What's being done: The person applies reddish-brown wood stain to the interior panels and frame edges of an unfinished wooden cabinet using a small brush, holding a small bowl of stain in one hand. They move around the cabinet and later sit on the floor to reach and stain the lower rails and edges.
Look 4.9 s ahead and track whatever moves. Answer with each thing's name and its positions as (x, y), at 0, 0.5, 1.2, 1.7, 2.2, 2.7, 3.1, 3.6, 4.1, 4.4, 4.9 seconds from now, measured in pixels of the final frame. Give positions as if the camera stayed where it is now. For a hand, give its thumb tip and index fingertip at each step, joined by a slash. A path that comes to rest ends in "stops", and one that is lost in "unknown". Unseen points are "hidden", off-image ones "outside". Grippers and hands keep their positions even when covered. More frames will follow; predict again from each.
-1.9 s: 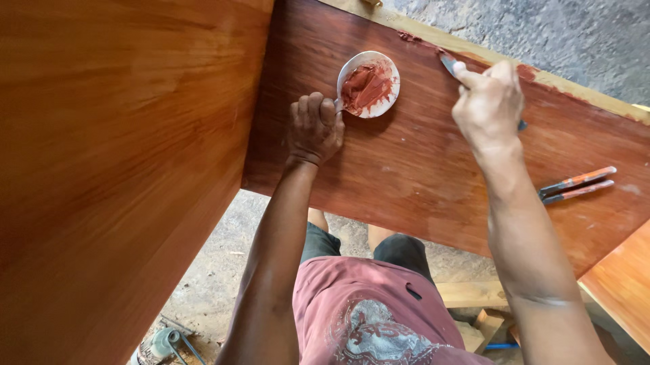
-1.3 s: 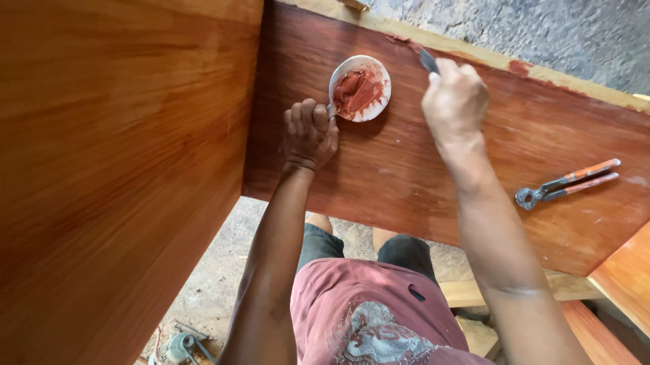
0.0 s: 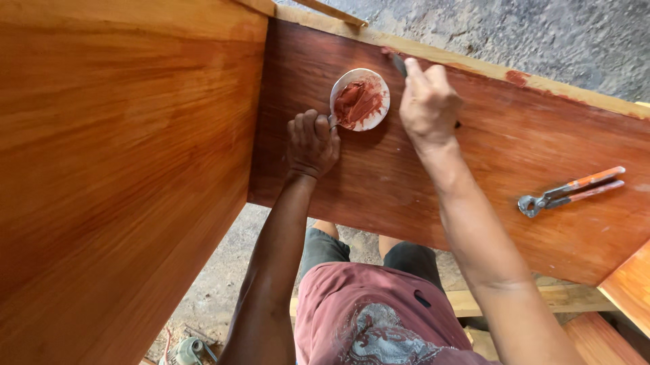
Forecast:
small white handled bowl of reddish-brown paste: (360, 100) (360, 101) (359, 99) (360, 97) (350, 84) (332, 104) stops
narrow metal putty knife: (400, 66) (408, 64) (423, 74) (445, 61) (430, 77) (408, 37) (408, 15) (396, 17) (396, 28) (391, 27) (381, 17)
left hand: (334, 129)/(325, 120) (334, 130)/(325, 122) (334, 130)/(325, 120) (334, 125)/(326, 118) (330, 123)/(323, 119) (325, 137)/(316, 142) stops
right hand: (416, 78)/(416, 61) (422, 87)/(420, 67) (439, 98)/(439, 86) (468, 86)/(465, 67) (442, 91)/(438, 76) (433, 46)/(420, 39) (442, 25)/(423, 17) (429, 17)/(406, 16) (429, 23)/(404, 14) (420, 29)/(401, 19) (416, 23)/(393, 14)

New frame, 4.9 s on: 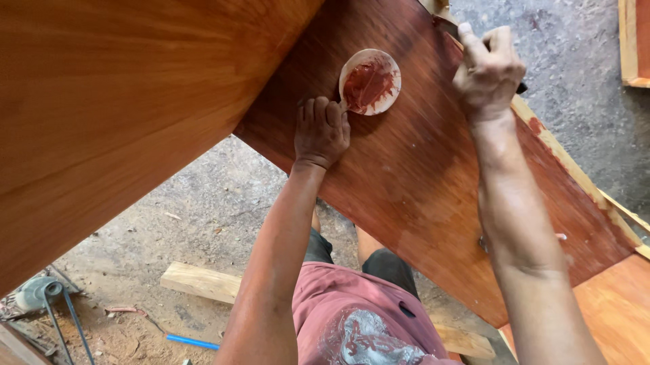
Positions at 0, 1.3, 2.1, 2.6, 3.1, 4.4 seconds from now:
narrow metal putty knife: (452, 30) (446, 27) (449, 21) (444, 18) (453, 52) (431, 8)
right hand: (477, 50)/(464, 33) (468, 53)/(455, 33) (475, 43)/(458, 21) (469, 38)/(455, 14) (460, 83)/(466, 57) (456, 27)/(442, 13)

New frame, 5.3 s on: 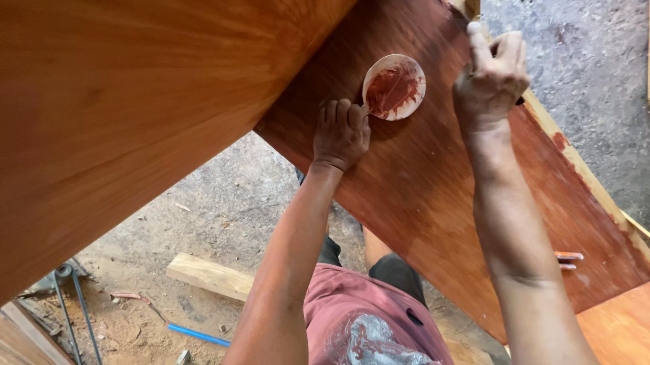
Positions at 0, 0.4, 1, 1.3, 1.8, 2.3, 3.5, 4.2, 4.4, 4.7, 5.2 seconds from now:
narrow metal putty knife: (464, 21) (457, 16) (438, 75) (430, 93) (403, 119) (453, 7) (472, 22) (468, 23) (465, 17) (460, 13) (444, 8)
right hand: (492, 60)/(475, 28) (482, 40)/(467, 19) (449, 109)/(447, 82) (449, 113)/(436, 94) (423, 135)/(415, 113) (475, 34)/(462, 6) (481, 40)/outside (468, 37)/outside (464, 26)/outside (467, 35)/(456, 5) (459, 29)/(450, 3)

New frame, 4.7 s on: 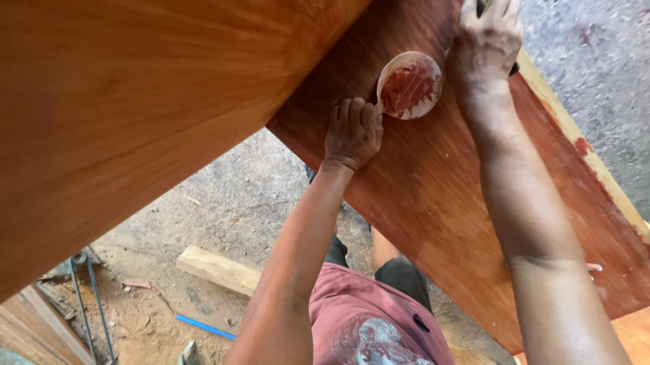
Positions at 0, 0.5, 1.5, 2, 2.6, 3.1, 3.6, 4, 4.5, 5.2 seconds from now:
small white handled bowl of reddish-brown paste: (409, 86) (411, 87) (410, 87) (409, 87) (409, 86) (408, 85) (409, 86) (408, 87) (404, 81) (355, 186)
narrow metal putty knife: (481, 9) (465, 4) (455, 10) (451, 13) (450, 3) (455, 3) (473, 33) (487, 56) (498, 144) (512, 259)
left hand: (380, 115)/(372, 110) (381, 116)/(376, 109) (380, 118)/(375, 111) (380, 116)/(373, 111) (380, 116)/(375, 109) (380, 116)/(377, 108) (379, 117)/(374, 108) (380, 117)/(374, 108) (380, 106)/(372, 104) (344, 210)/(343, 215)
right hand: (488, 33)/(478, 1) (480, 26)/outside (484, 17)/outside (466, 22)/outside (472, 29)/outside (478, 23)/outside (468, 6)/outside (469, 7)/outside (439, 26)/(426, 3) (520, 276)/(524, 260)

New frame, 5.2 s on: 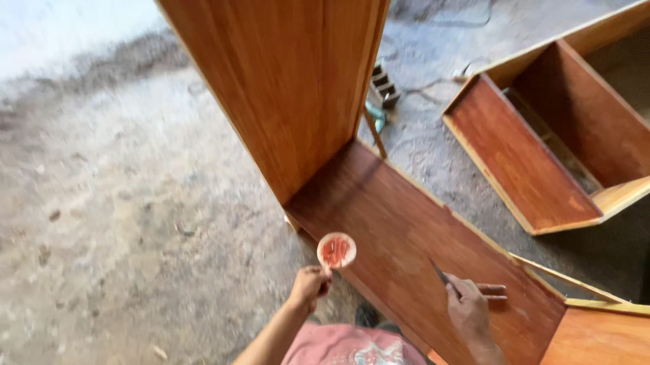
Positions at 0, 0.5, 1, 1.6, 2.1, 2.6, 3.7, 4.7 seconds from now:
small white handled bowl of reddish-brown paste: (336, 250) (303, 234) (375, 267) (491, 333) (517, 291) (501, 283) outside (617, 314)
narrow metal putty knife: (442, 276) (375, 244) (471, 356) outside outside outside hidden hidden
left hand: (330, 271)/(329, 276) (286, 265)/(289, 260) (342, 284)/(346, 277) (448, 331)/(446, 327) (468, 289)/(468, 285) (463, 282)/(458, 277) outside (563, 302)/(565, 304)
right hand: (451, 287)/(449, 275) (379, 252)/(375, 239) outside/(474, 359) outside unknown

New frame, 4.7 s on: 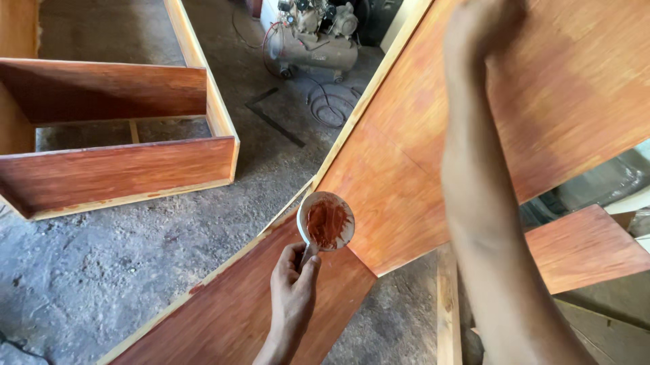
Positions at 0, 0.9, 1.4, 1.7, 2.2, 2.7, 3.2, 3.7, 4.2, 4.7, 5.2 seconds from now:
small white handled bowl of reddish-brown paste: (326, 221) (418, 296) (471, 251) (529, 191) (545, 152) (543, 165) (543, 159) (556, 154) (505, 156) (356, 254) (341, 361)
narrow metal putty knife: hidden (455, 303) (552, 220) (617, 123) (574, 56) (594, 93) (580, 79) (565, 65) (551, 52) (458, 205) (490, 338)
left hand: (314, 255)/(314, 251) (411, 335)/(404, 329) (451, 297)/(448, 292) (498, 239)/(496, 232) (518, 203)/(512, 191) (510, 204)/(508, 204) (509, 195)/(505, 193) (522, 197)/(520, 189) (486, 206)/(480, 195) (354, 305)/(345, 296) outside
right hand: outside (474, 307)/(463, 301) (545, 239)/(550, 235) (588, 146)/(633, 127) (561, 50)/(624, 42) (562, 108)/(619, 92) (581, 82)/outside (527, 35)/(572, 12) (511, 71)/(565, 48) (459, 225)/(464, 208) (491, 359)/(489, 342)

